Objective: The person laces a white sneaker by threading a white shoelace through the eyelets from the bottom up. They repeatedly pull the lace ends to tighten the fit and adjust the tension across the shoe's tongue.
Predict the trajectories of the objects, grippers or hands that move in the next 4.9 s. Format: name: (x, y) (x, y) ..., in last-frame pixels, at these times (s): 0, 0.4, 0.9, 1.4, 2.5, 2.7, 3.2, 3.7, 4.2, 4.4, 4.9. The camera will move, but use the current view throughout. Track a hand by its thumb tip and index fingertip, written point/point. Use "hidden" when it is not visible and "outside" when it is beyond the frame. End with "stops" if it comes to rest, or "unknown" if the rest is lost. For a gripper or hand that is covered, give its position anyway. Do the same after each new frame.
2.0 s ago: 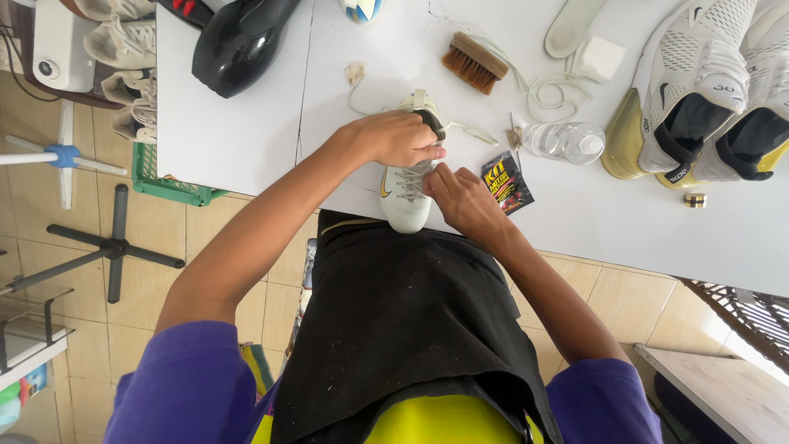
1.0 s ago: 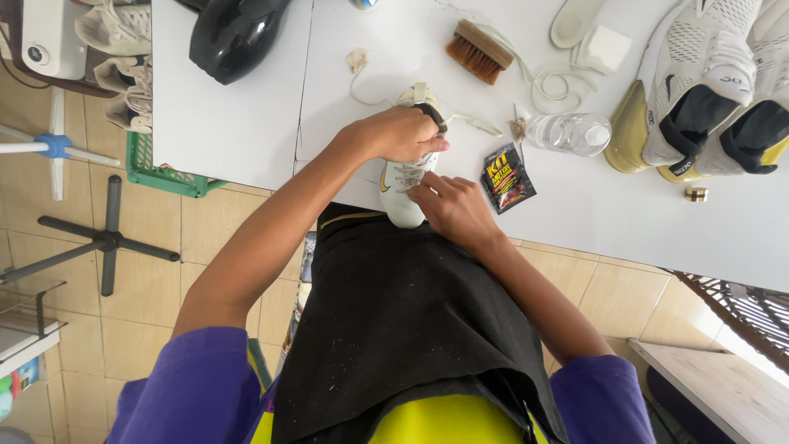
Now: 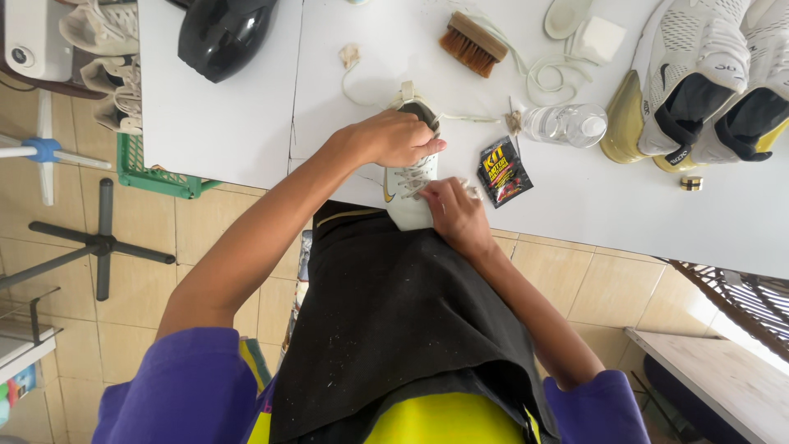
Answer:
white sneaker with yellow swoosh: (411, 168) (407, 169) (406, 170) (414, 148) (414, 116) (413, 110) (407, 107) (412, 108) (412, 111) stops
white shoelace: (413, 180) (411, 181) (409, 184) (421, 153) (422, 115) (420, 110) (413, 109) (420, 110) (418, 112) stops
left hand: (443, 145)/(405, 159) (444, 163)/(403, 159) (436, 168)/(397, 162) (434, 144)/(400, 146) (408, 107)/(397, 118) (407, 103)/(398, 113) (405, 103)/(399, 109) (408, 101)/(402, 111) (410, 106)/(402, 119) stops
right hand: (419, 192)/(424, 189) (423, 190)/(427, 190) (422, 208)/(426, 198) (438, 176)/(444, 175) (433, 128)/(431, 133) (442, 112)/(439, 114) (433, 107)/(434, 113) (430, 116)/(435, 119) (433, 130)/(439, 125) (434, 127)/(438, 125) (426, 127)/(428, 129)

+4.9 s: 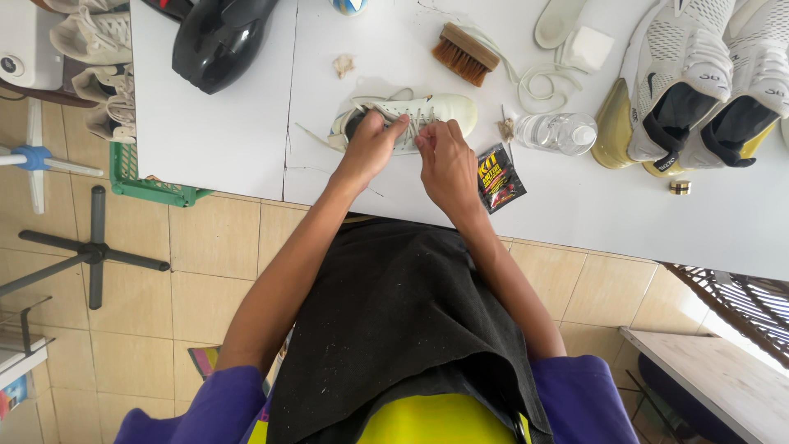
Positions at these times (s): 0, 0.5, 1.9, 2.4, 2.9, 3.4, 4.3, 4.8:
white sneaker with yellow swoosh: (409, 123) (414, 125) (400, 177) (393, 178) (396, 179) (401, 166) stops
white shoelace: (417, 125) (423, 126) (406, 185) (394, 186) (400, 189) (404, 180) (404, 180) (406, 169)
left hand: (407, 115)/(395, 131) (415, 126)/(403, 137) (417, 141)/(398, 175) (429, 140)/(395, 181) (424, 146)/(382, 179) (416, 157)/(418, 132) (391, 179)/(389, 167) (389, 174)/(391, 150)
right hand: (422, 135)/(424, 137) (425, 151)/(433, 149) (416, 178)/(416, 178) (406, 188)/(413, 185) (418, 176)/(419, 170) (423, 180)/(427, 175) (404, 148)/(429, 160) (413, 122)/(415, 114)

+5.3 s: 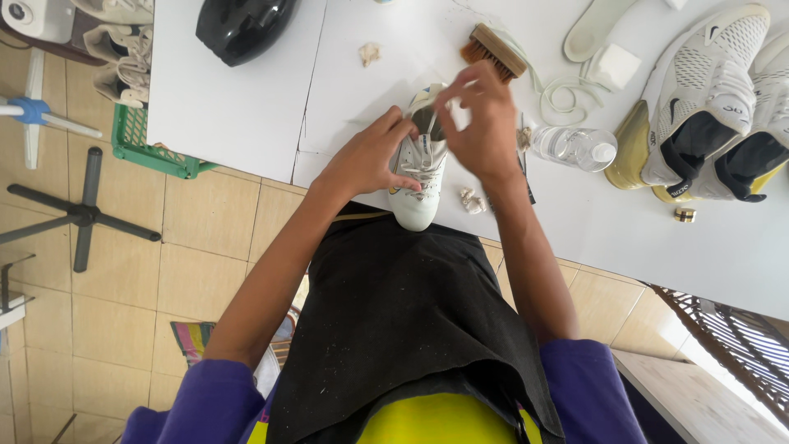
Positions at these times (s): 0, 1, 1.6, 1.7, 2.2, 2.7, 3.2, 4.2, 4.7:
white shoelace: (422, 163) (440, 143) (440, 136) (441, 137) (455, 156) (463, 171) (469, 178) (443, 136) (425, 164)
left hand: (420, 193)/(413, 142) (442, 35)/(439, 41) (579, 30)/(550, 0) (588, 29)/outside (611, 46)/(601, 3) (659, 6)/outside outside outside (417, 160)/(413, 163)
right hand: (439, 100)/(441, 99) (466, 131)/(466, 115) (475, 122)/(470, 119) (485, 129)/(483, 122) (606, 124)/(566, 132) (586, 23)/outside outside (552, 11)/(547, 14) (439, 124)/(448, 136)

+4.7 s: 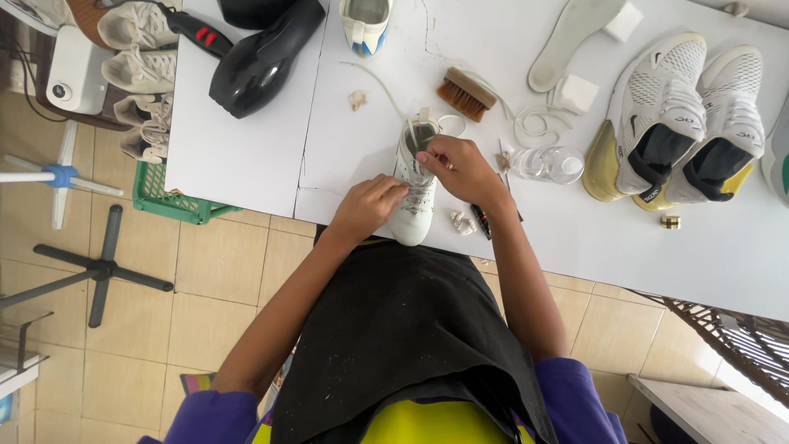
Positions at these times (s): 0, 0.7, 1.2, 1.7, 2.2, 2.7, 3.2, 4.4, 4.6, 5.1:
left hand: (406, 189)/(403, 193) (401, 202)/(397, 203) (422, 156)/(421, 160) (414, 180)/(418, 184) (410, 179)/(400, 182) (412, 181)/(399, 178) (402, 161)/(411, 170) (414, 153)/(426, 131) (399, 151)/(409, 139) (375, 138)/(394, 164)
right hand: (422, 155)/(432, 165) (417, 160)/(428, 171) (434, 196)/(428, 194) (436, 201)/(428, 198) (443, 200)/(430, 191) (434, 199)/(430, 199) (427, 198)/(432, 197) (437, 188)/(445, 164) (452, 156)/(435, 152) (506, 197)/(485, 188)

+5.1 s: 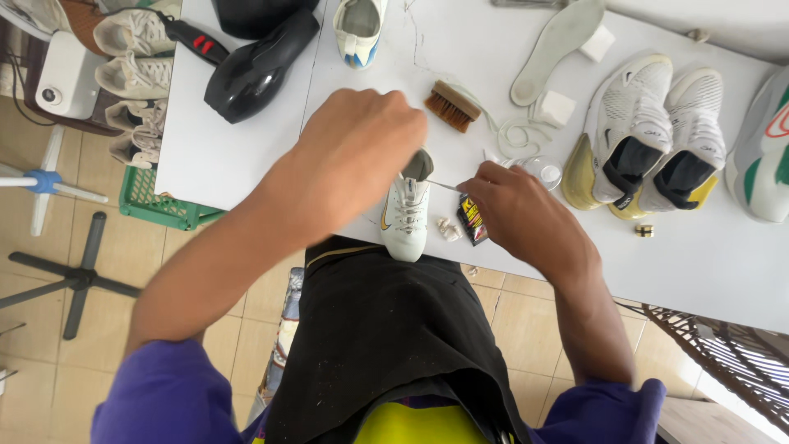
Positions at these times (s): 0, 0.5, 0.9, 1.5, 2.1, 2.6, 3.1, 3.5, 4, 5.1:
white sneaker with yellow swoosh: (408, 202) (408, 202) (408, 202) (408, 202) (408, 202) (399, 203) (395, 209) (390, 207) (389, 210) (383, 210)
white shoelace: (411, 189) (417, 181) (419, 178) (425, 179) (409, 203) (396, 215) (388, 218) (383, 213) (382, 216) (374, 212)
left hand: (361, 142)/(379, 167) (474, 89)/(483, 65) (489, 83)/(499, 63) (491, 44)/(492, 23) (409, 182)/(410, 162) (432, 193)/(397, 196) (416, 214)/(388, 205) (416, 213)/(388, 196) (416, 213)/(388, 197) (415, 217)/(389, 203)
right hand: (486, 202)/(466, 193) (494, 105)/(491, 102) (523, 78)/(522, 72) (521, 41)/(514, 41) (428, 205)/(427, 195) (404, 212)/(409, 214) (401, 227)/(394, 227) (405, 224)/(391, 227) (381, 230)/(380, 229) (377, 216)/(374, 214)

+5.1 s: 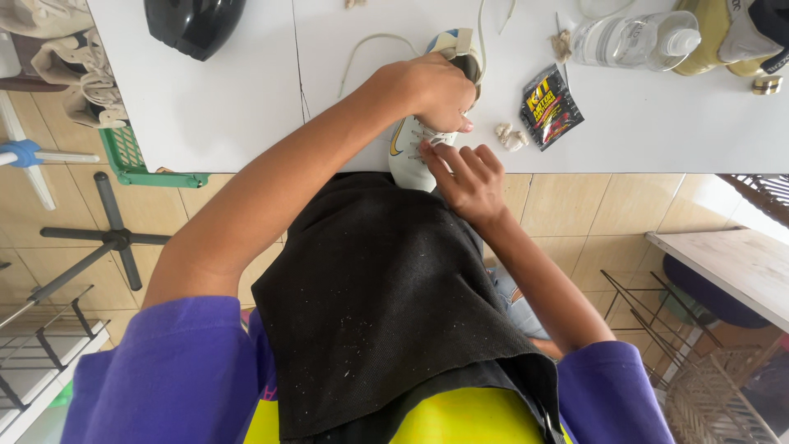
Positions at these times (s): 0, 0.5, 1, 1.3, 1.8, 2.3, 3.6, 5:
white sneaker with yellow swoosh: (425, 127) (426, 126) (429, 121) (432, 119) (438, 117) (445, 107) (438, 108) (447, 77)
white shoelace: (427, 143) (427, 140) (430, 137) (433, 135) (436, 144) (443, 127) (446, 103) (451, 71)
left hand: (471, 130)/(433, 117) (481, 124)/(440, 119) (480, 111)/(440, 114) (481, 111)/(440, 113) (484, 115)/(455, 98) (430, 116)/(438, 120) (443, 148)/(437, 85) (468, 28)/(463, 35)
right hand: (430, 146)/(425, 145) (445, 136)/(445, 142) (449, 136)/(455, 141) (454, 145)/(463, 140) (462, 141)/(464, 144) (453, 91)/(466, 104) (473, 50)/(474, 63) (508, 58)/(500, 1)

